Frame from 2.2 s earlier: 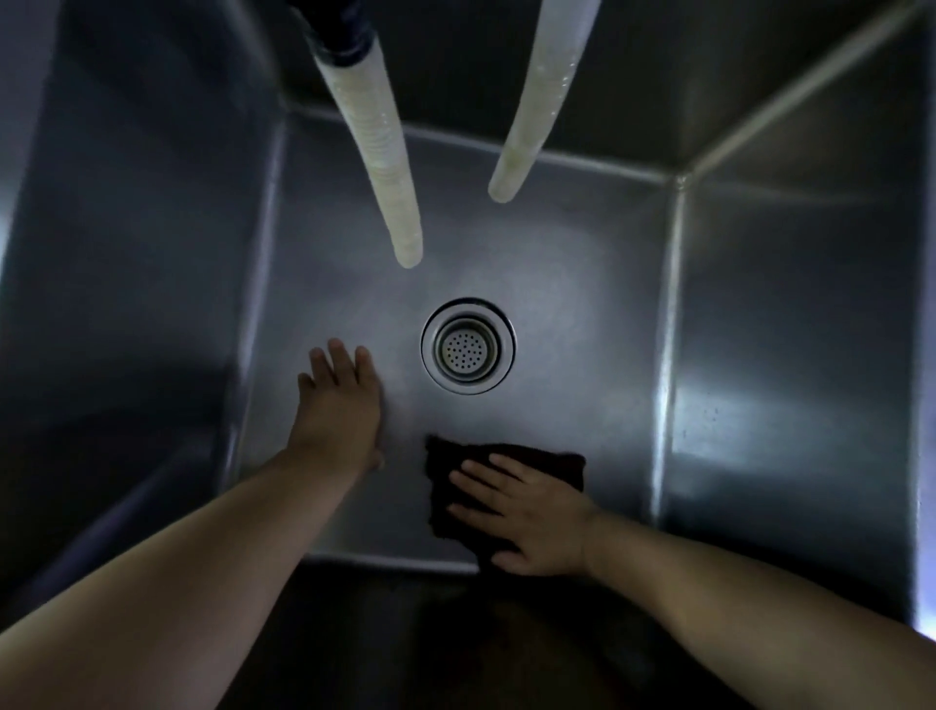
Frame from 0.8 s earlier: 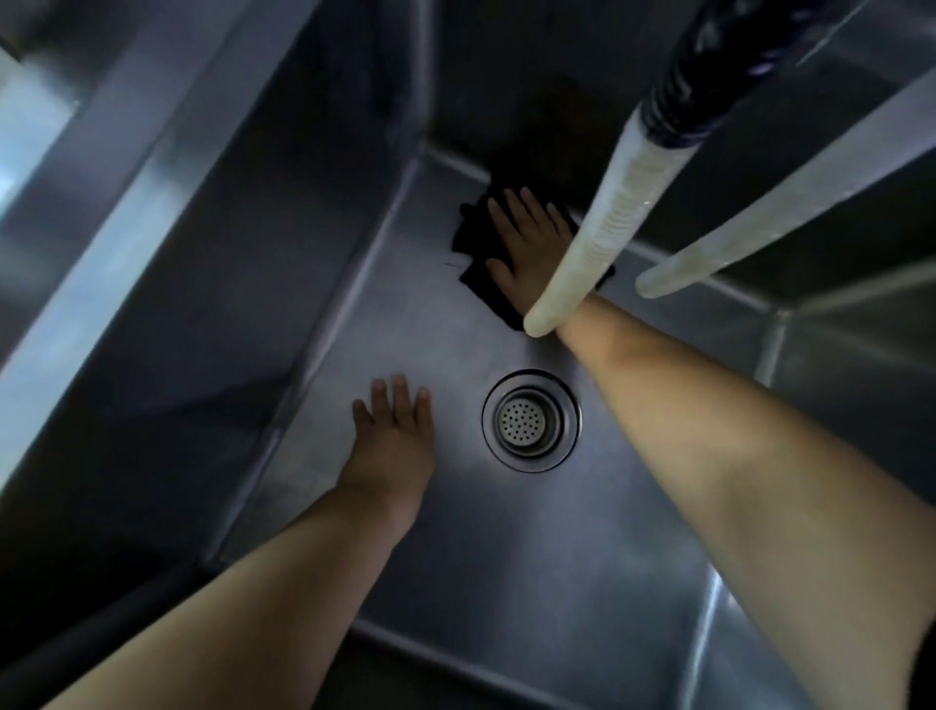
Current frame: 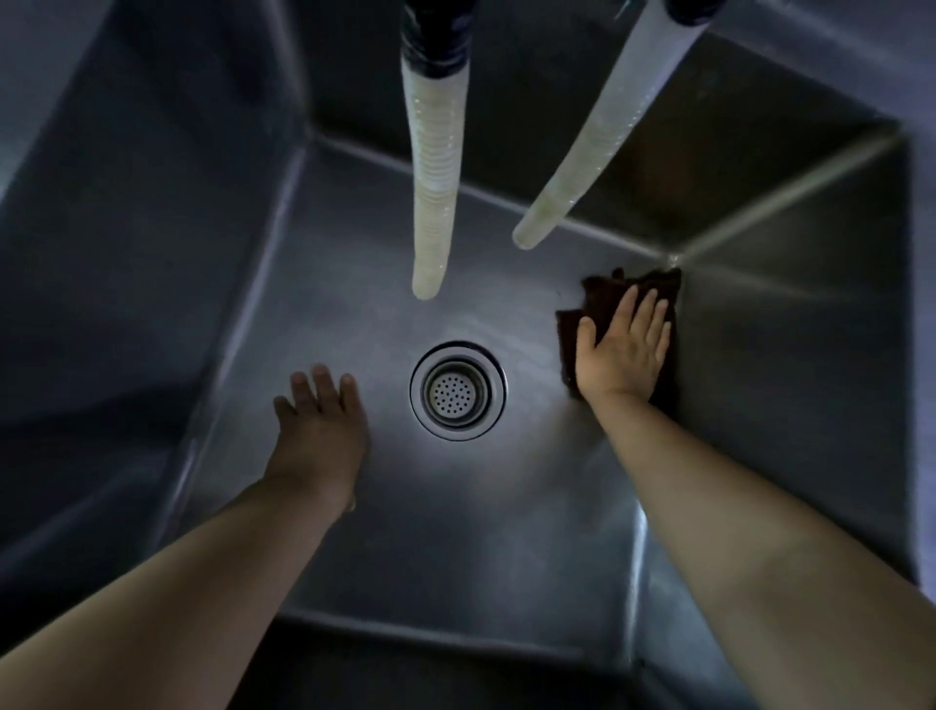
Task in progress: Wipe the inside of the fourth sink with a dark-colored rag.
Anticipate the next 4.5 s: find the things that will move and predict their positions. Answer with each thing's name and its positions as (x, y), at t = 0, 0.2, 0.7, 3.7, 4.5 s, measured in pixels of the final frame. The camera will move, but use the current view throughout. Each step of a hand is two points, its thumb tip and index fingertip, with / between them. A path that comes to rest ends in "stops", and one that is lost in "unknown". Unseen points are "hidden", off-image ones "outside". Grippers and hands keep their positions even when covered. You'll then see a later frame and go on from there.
dark brown rag: (617, 334) (600, 417) (595, 401) (583, 444) (479, 428)
right hand: (587, 323)/(638, 292) (563, 404)/(615, 374) (552, 393)/(600, 353) (561, 406)/(625, 420) (423, 402)/(439, 401)

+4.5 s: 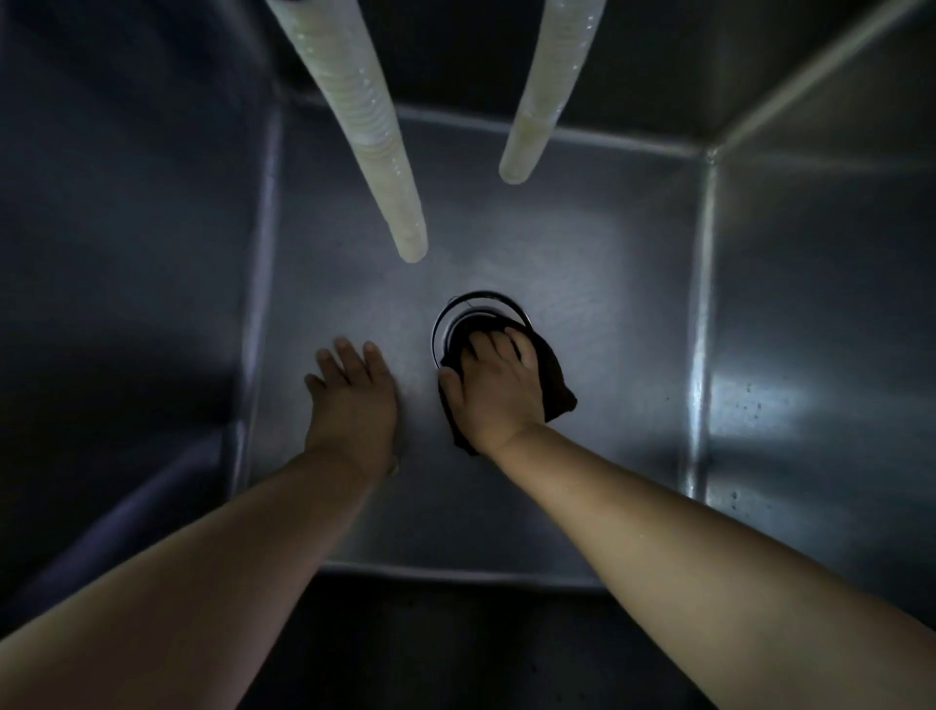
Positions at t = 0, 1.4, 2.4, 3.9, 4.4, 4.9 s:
dark brown rag: (509, 378) (528, 358) (635, 367) (273, 538) (303, 594) (655, 621)
left hand: (393, 464)/(361, 341) (420, 406)/(456, 318) (405, 416)/(417, 320) outside outside outside
right hand: (447, 360)/(465, 356) (454, 369)/(471, 362) (583, 388)/(604, 333) (247, 535)/(258, 529) (308, 614)/(327, 611) (645, 642)/(649, 629)

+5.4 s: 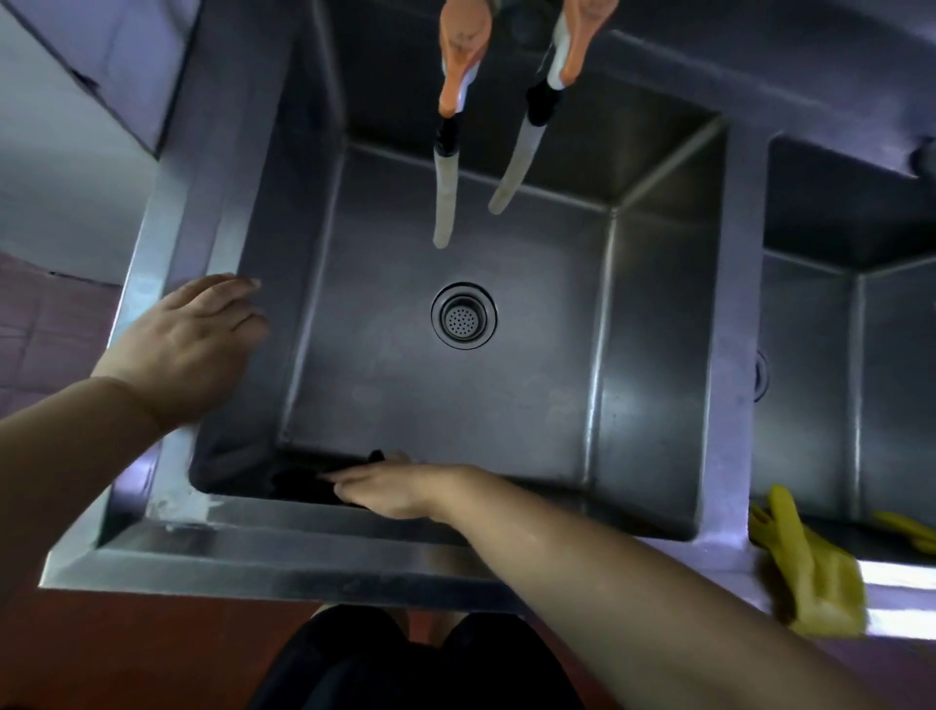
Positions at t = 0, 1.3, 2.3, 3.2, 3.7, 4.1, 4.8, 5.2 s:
dark brown rag: (319, 480) (589, 445) (638, 427) (511, 320) (417, 242) (345, 229) (500, 218) (543, 294)
left hand: (237, 328)/(250, 324) (466, 420)/(461, 407) (451, 428)/(450, 420) (385, 392)/(374, 342) (394, 413)/(364, 348) (384, 396)/(363, 345) stops
right hand: (334, 481)/(319, 474) (588, 457)/(580, 446) (661, 430)/(641, 413) (506, 350)/(507, 304) (415, 265)/(414, 225) (339, 252)/(331, 212) (494, 232)/(502, 196) (525, 319)/(546, 290)

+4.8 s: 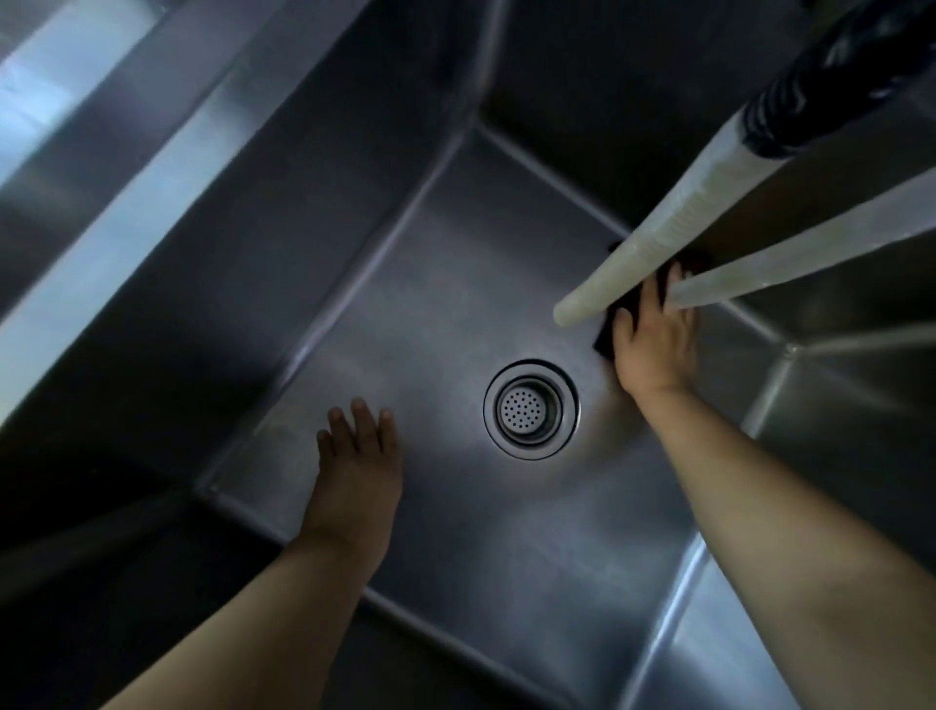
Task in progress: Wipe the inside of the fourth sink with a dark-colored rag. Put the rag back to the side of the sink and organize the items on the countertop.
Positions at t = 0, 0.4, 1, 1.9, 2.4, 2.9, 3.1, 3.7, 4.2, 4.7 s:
dark brown rag: (638, 300) (657, 429) (477, 306) (483, 495) (668, 510) (543, 702) outside hidden hidden hidden
left hand: (378, 481)/(375, 399) (381, 483)/(377, 400) (383, 503)/(383, 406) (368, 490)/(368, 462) (369, 500)/(361, 480) (356, 561)/(384, 498) outside/(467, 579) unknown
right hand: (622, 316)/(651, 273) (618, 454)/(661, 423) (452, 334)/(469, 280) (480, 556)/(489, 488) (633, 512)/(678, 477) (537, 690)/(536, 646) outside unknown

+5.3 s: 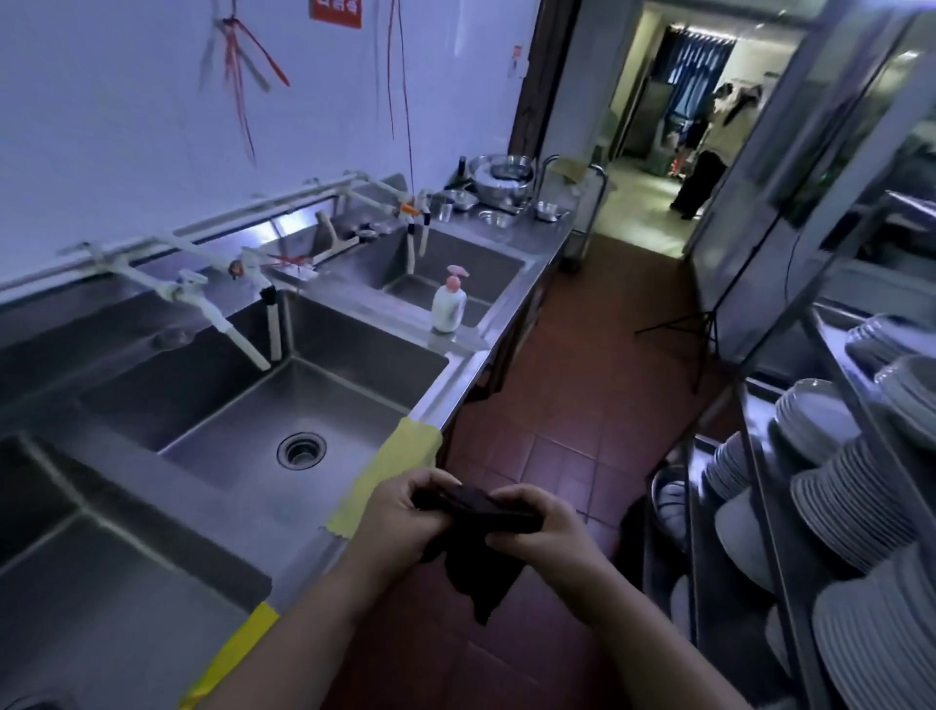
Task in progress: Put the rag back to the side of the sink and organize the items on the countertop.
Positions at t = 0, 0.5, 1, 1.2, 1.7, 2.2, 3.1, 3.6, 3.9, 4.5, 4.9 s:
dark brown rag: (477, 545) (510, 397) (555, 309) (549, 301) (522, 252) (488, 245) (471, 247) (477, 236) stops
left hand: (459, 519)/(466, 504) (518, 339)/(524, 342) (564, 275)/(570, 269) (552, 262)/(553, 259) (521, 231)/(522, 226) (492, 220)/(492, 219) (487, 238)/(484, 237) (484, 229)/(479, 229) (477, 225)/(472, 226) (461, 261)/(452, 258) (441, 264)/(435, 262)
right hand: (489, 547)/(483, 508) (538, 362)/(538, 343) (583, 278)/(585, 271) (569, 265)/(572, 256) (546, 229)/(538, 227) (506, 214)/(501, 214) (505, 232)/(499, 228) (502, 220)/(501, 213) (473, 222)/(469, 226) (465, 245)/(457, 255) (455, 257)/(455, 253)

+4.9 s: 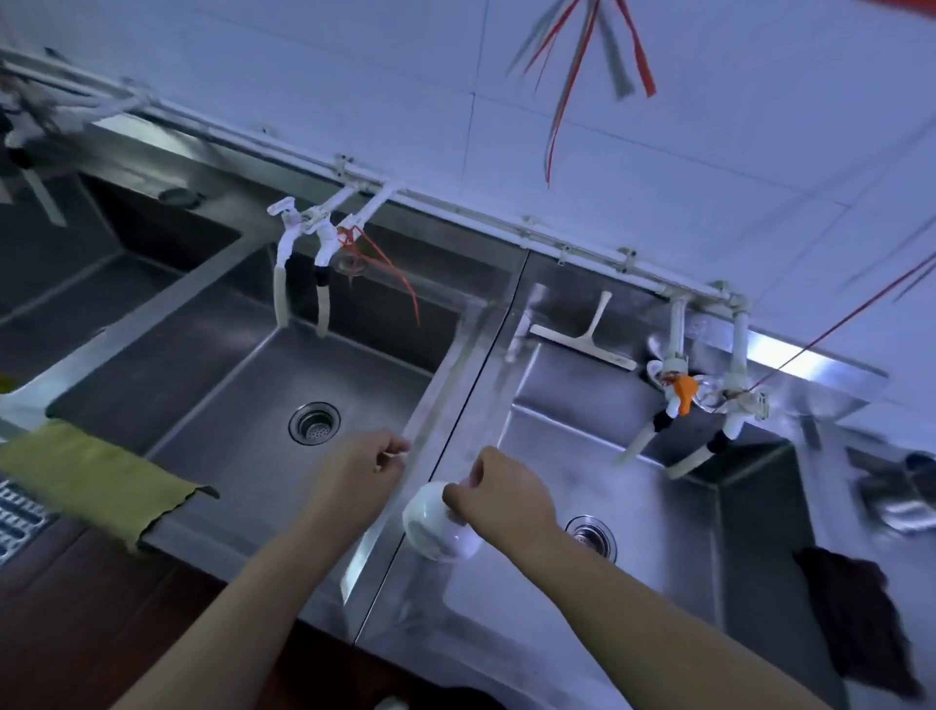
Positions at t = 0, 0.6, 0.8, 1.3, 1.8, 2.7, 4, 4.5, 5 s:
white soap bottle with pink pump: (442, 520) (738, 570) (787, 527) (793, 397) (803, 389) (840, 381) hidden hidden hidden
yellow-green cloth: (97, 482) (97, 482) (97, 482) (97, 482) (97, 482) (97, 482) (198, 518) (215, 530) (261, 518)
left hand: (398, 456)/(409, 446) (632, 474)/(635, 468) (680, 483)/(682, 478) (693, 467)/(695, 461) (705, 463)/(706, 457) (533, 465)/(540, 459) (106, 536)/(128, 508) (79, 497)/(97, 464) (133, 474)/(123, 465)
right hand: (454, 491)/(476, 489) (752, 528)/(774, 527) (812, 494)/(827, 496) (823, 380)/(829, 376) (812, 357)/(821, 356) (642, 395)/(656, 406) (189, 498)/(201, 492) (203, 500)/(209, 494) (287, 462)/(280, 461)

